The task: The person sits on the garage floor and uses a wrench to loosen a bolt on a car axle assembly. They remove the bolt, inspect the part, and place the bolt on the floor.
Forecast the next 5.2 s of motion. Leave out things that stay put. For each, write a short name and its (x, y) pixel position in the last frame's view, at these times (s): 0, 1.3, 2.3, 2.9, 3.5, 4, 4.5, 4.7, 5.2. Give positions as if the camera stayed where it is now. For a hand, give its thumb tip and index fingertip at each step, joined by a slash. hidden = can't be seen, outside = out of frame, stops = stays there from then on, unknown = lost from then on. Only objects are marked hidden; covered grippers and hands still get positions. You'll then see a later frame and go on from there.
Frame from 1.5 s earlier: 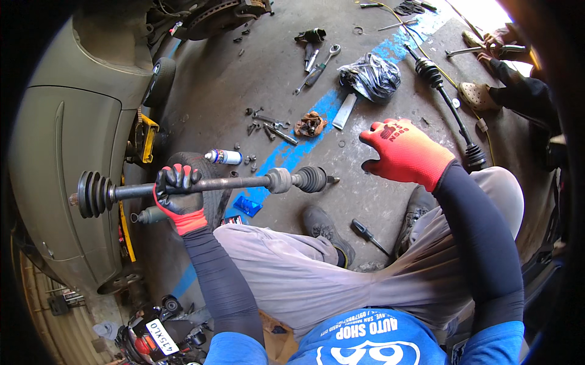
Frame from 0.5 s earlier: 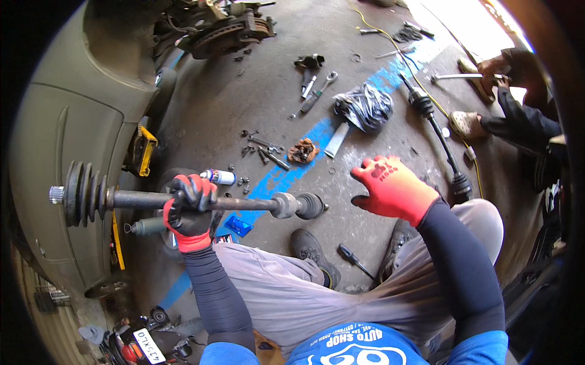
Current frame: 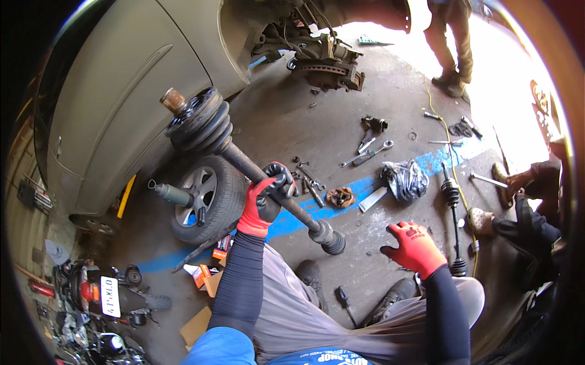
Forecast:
CV axle shaft with one exposed splined end: (270, 187) (297, 158) (313, 184) (271, 192) (259, 201) (268, 195) (278, 192) (303, 196) (364, 237)
left hand: (278, 174)/(283, 179) (299, 162)/(314, 168) (322, 163)/(322, 168) (254, 157)/(259, 172) (240, 171)/(247, 184) (258, 166)/(263, 181) (278, 178)/(290, 196) (323, 194)/(322, 203) (364, 245)/(354, 244)
right hand: (385, 251)/(393, 233) (391, 249)/(400, 236) (395, 241)/(402, 223) (387, 238)/(395, 219) (379, 240)/(386, 226) (381, 243)/(389, 227) (387, 235)/(396, 220) (426, 207)/(438, 192) (525, 214)/(528, 199)

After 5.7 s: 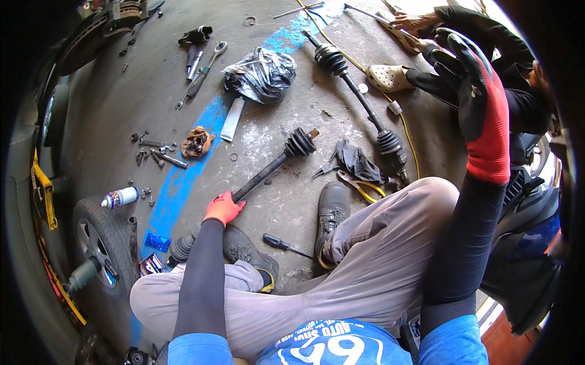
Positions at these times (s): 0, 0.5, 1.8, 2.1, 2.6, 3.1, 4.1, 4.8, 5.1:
black-handled screwdriver: (283, 245) (283, 245) (283, 245) (284, 245) (285, 244) (285, 243) (285, 132) (309, 162) (302, 164)
metal hammer: hidden hidden hidden (395, 199) (391, 205) (373, 194) (302, 155) (323, 190) (323, 191)
left hand: (245, 203)/(231, 198) (258, 222)/(258, 198) (136, 241)/(126, 221) (160, 232)/(151, 208) (259, 215)/(252, 190) (274, 228)/(274, 219) (297, 162)/(292, 156) (310, 165)/(311, 167) (304, 166)/(306, 171)
right hand: (476, 68)/(449, 40) (432, 57)/(419, 37) (470, 175)/(473, 156) (355, 175)/(362, 163) (383, 230)/(389, 226) (390, 214)/(395, 211) (288, 149)/(290, 147) (319, 198)/(318, 183) (319, 195)/(313, 184)

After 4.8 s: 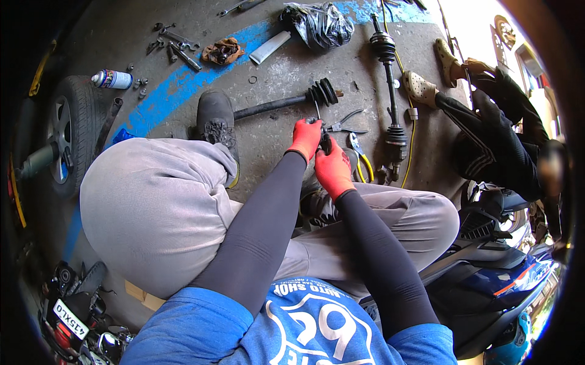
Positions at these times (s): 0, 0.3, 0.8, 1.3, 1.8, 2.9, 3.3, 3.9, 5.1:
black-handled screwdriver: (319, 119) (314, 116) (313, 114) (313, 112) (315, 111) (293, 101) (309, 100) (311, 98) (305, 74)
metal hammer: (325, 146) (325, 147) (326, 148) (326, 136) (328, 130) (302, 121) (319, 116) (328, 114) hidden
left hand: (319, 121)/(318, 124) (315, 118)/(314, 124) (318, 120)/(315, 124) (318, 115)/(313, 119) (317, 112)/(312, 116) (291, 103)/(287, 111) (305, 95)/(306, 100) (313, 95)/(311, 101) (306, 86)/(305, 79)
right hand: (322, 151)/(324, 137) (323, 148)/(319, 137) (325, 145)/(319, 132) (322, 138)/(315, 128) (321, 131)/(315, 124) (299, 121)/(293, 118) (317, 125)/(320, 111) (318, 114)/(324, 108) (352, 180)/(364, 167)

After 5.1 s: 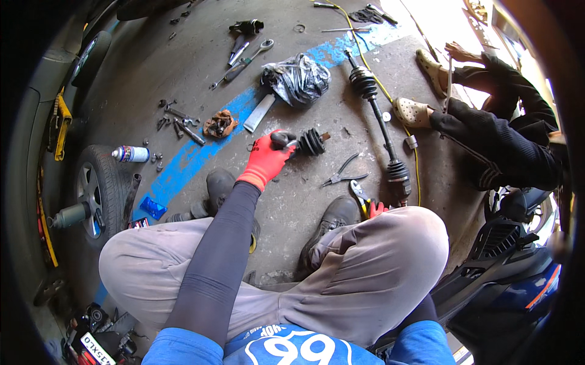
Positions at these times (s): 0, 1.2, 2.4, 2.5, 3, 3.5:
black-handled screwdriver: (274, 143) (297, 142) (307, 148) (309, 148) (307, 163) (308, 145)
yellow-handled slip-joint pliers: (362, 198) (323, 143) (380, 170) (400, 200) (375, 185) (400, 170)
left hand: (293, 147)/(291, 140) (305, 147)/(302, 138) (310, 155)/(309, 142) (310, 155)/(310, 141) (304, 167)/(307, 150) (307, 149)/(306, 136)
right hand: (365, 225)/(376, 209) (344, 173)/(346, 137) (363, 189)/(376, 169) (356, 191)/(368, 167) (372, 212)/(384, 191) (353, 181)/(363, 152)

